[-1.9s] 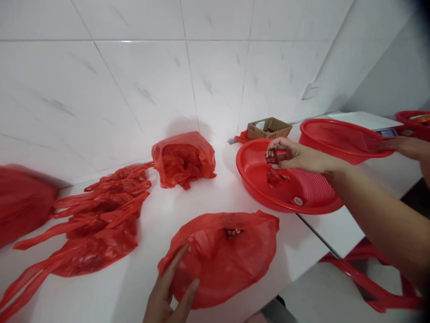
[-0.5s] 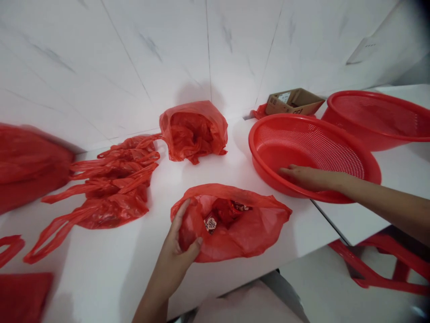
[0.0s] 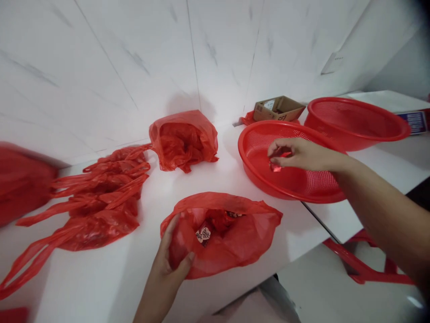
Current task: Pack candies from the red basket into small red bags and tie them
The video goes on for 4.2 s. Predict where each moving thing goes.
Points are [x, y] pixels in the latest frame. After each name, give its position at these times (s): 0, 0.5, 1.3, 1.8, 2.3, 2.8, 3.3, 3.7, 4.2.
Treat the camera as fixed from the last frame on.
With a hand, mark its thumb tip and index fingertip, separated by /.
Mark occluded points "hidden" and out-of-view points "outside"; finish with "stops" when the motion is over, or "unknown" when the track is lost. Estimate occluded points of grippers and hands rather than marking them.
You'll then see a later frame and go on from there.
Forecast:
small red plastic bag: [220, 235] [217, 232] [216, 238] [194, 223] [174, 195] [140, 224] [155, 257] [161, 230] [193, 220]
handful of red wrapped candies: [210, 229] [210, 229] [201, 236] hidden hidden hidden hidden hidden hidden
red wrapped candy: [276, 164] [214, 232] [213, 236] hidden hidden hidden hidden hidden hidden
left hand: [194, 244]/[178, 214] [196, 235]/[178, 210] [173, 255]/[168, 235] [61, 191]/[74, 187] [107, 200]/[110, 178] outside/[4, 191] unknown
right hand: [271, 163]/[269, 164] [290, 213]/[277, 192] [263, 224]/[251, 206] [266, 137]/[254, 124] [182, 97]/[143, 52] [229, 99]/[227, 93] [120, 169]/[92, 149] [168, 179]/[164, 168] [174, 183]/[164, 181]

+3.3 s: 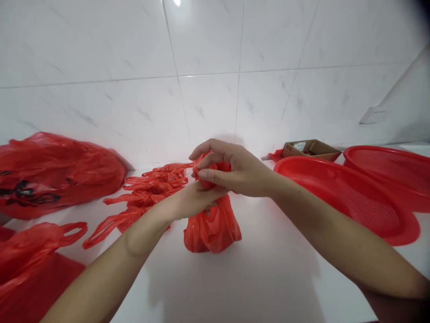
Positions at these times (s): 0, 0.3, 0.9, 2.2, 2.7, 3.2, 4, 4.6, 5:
small red plastic bag: [212, 224] [206, 219] [223, 225] [224, 232] [223, 227] [219, 231] [225, 223] [236, 245] outside
right hand: [205, 174]/[196, 163] [219, 186]/[217, 179] [215, 193]/[206, 190] [231, 214]/[239, 217] [234, 213]/[238, 213] [241, 223]/[254, 239] [255, 225]/[265, 242] [258, 218]/[252, 218] [185, 253]/[189, 255]

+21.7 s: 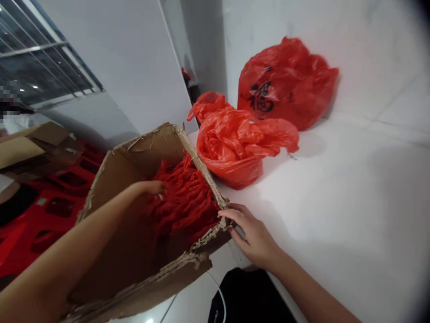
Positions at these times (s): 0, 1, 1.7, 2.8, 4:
left hand: [173, 171]/[172, 170] outside outside unknown
right hand: [234, 228]/[219, 213] outside unknown

